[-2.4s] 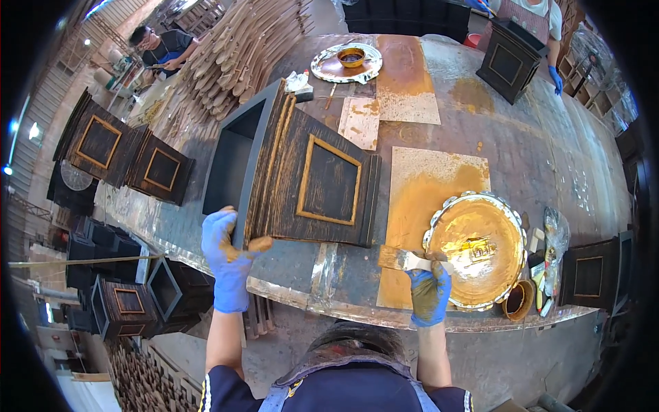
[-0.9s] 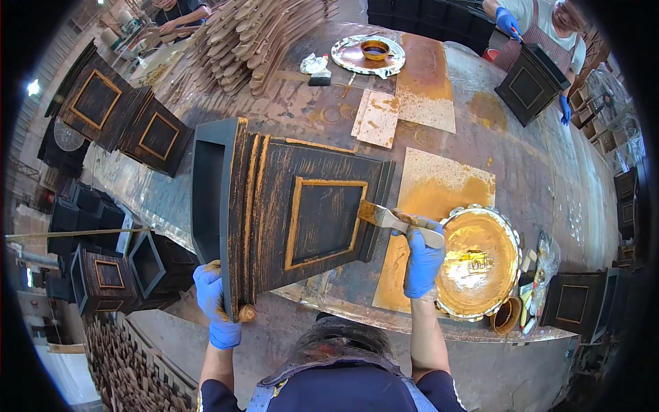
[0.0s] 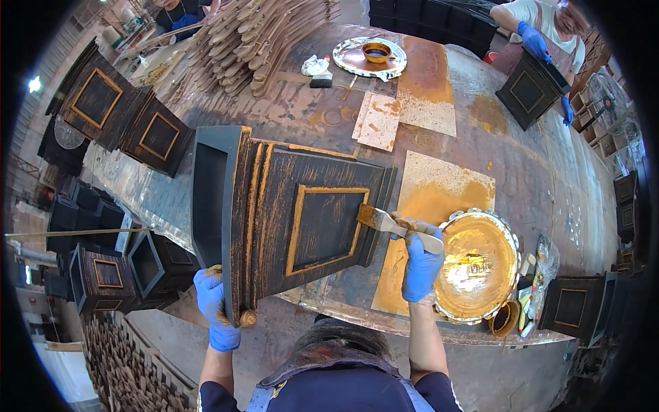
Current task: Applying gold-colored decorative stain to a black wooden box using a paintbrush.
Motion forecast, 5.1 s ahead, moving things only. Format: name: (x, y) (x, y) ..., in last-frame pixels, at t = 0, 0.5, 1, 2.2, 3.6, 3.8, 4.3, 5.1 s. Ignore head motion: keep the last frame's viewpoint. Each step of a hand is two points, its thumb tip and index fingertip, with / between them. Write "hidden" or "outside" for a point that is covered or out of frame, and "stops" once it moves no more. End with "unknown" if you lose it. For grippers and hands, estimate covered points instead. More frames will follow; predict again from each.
black wooden box with gold trim: (288, 216) (287, 215) (286, 213) (287, 240) (295, 254) (293, 254) (290, 251) (286, 278)
wooden-handled paintbrush: (396, 226) (411, 224) (394, 214) (474, 264) (478, 281) (479, 281) (475, 277) (476, 275)
left hand: (256, 307)/(233, 279) (254, 312)/(230, 276) (178, 202)/(190, 166) (234, 311)/(212, 287) (251, 301)/(231, 283) (248, 300)/(229, 283) (241, 303)/(221, 289) (261, 318)/(246, 309)
right hand: (413, 234)/(416, 224) (433, 230)/(430, 221) (400, 225)/(398, 212) (476, 270)/(477, 264) (477, 282)/(478, 276) (477, 281)/(478, 276) (479, 279)/(478, 273) (477, 276)/(477, 270)

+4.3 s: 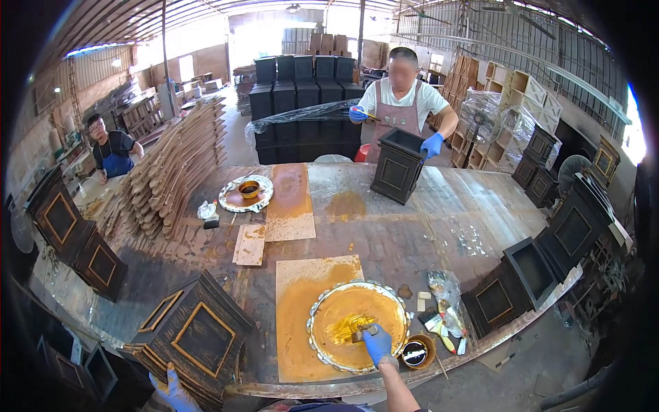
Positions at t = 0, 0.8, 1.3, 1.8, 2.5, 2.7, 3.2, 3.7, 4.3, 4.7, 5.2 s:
black wooden box with gold trim: (193, 335) (187, 345) (185, 348) (179, 350) (197, 351) (199, 351) hidden hidden hidden hidden hidden
wooden-handled paintbrush: (364, 333) (364, 331) (369, 329) (345, 339) (289, 363) (292, 364) (281, 361) (280, 361) (276, 364) (277, 368) (270, 371)
left hand: (165, 368)/(153, 361) (177, 372)/(167, 367) (182, 378)/(171, 373) (184, 388)/(172, 382) outside/(199, 405) outside/(204, 410) unknown
right hand: (366, 332)/(366, 328) (365, 331)/(362, 326) (371, 330)/(368, 324) (353, 338)/(353, 331) (306, 366)/(307, 359) (307, 367)/(309, 361) (298, 364)/(298, 359) (295, 363)/(297, 359) (290, 368)/(293, 362) (290, 372)/(293, 365) (285, 375)/(288, 369)

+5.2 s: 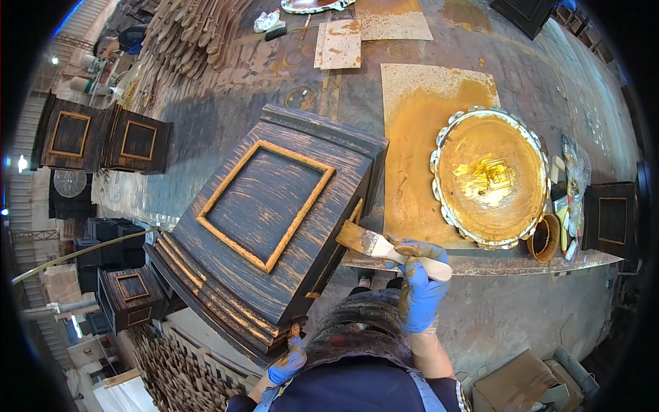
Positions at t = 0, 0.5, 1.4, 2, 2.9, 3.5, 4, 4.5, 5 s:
wooden-handled paintbrush: (389, 250) (390, 264) (379, 288) (371, 306) (402, 277) (385, 250) (379, 262) (372, 289) (367, 295)
right hand: (414, 260)/(418, 246) (410, 274)/(415, 260) (394, 301)/(402, 285) (386, 319)/(393, 304) (422, 293)/(427, 277) (410, 260)/(409, 249) (400, 279)/(404, 267) (402, 292)/(403, 277) (394, 299)/(391, 289)

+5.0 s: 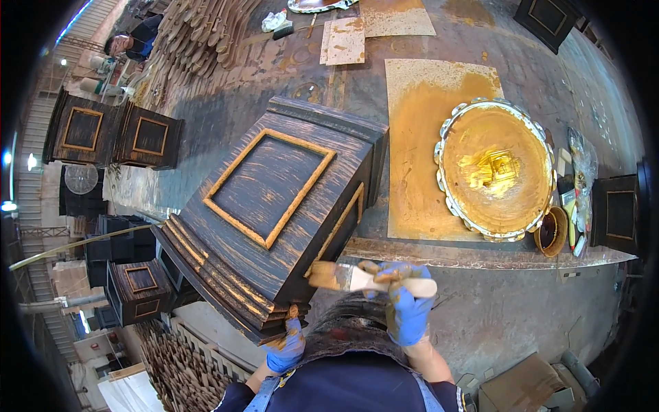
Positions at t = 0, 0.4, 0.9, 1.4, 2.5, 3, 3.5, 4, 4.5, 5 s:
black wooden box with gold trim: hidden (272, 211) (273, 210) (273, 211) (268, 202) (257, 215) (259, 213) (263, 195) (279, 164) (288, 115)
wooden-handled paintbrush: (368, 280) (378, 242) (380, 243) (392, 238) (479, 255) (503, 225) (521, 221) (528, 221) (529, 218) (519, 217)
right hand: (394, 285)/(392, 275) (406, 250)/(404, 241) (412, 239)/(406, 228) (415, 249)/(415, 239) (505, 269)/(497, 253) (535, 236)/(521, 218) (553, 235)/(539, 216) (556, 238)/(546, 220) (556, 233)/(547, 219) (546, 233)/(536, 216)

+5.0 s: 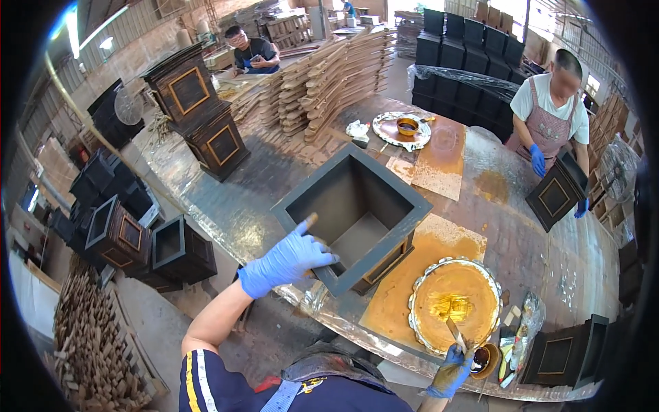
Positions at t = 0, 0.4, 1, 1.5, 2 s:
black wooden box with gold trim: (353, 218) (329, 197) (297, 215) (305, 211) (303, 211)
wooden-handled paintbrush: (457, 336) (436, 334) (435, 325) (440, 325) (435, 319)
left hand: (310, 272)/(335, 260) (328, 231)/(329, 209) (310, 168)/(295, 158) (297, 182)/(297, 161) (253, 194)/(264, 195)
right hand: (473, 349)/(470, 339) (451, 350)/(451, 340) (451, 344)/(449, 332) (457, 339)/(454, 328) (452, 332)/(450, 322)

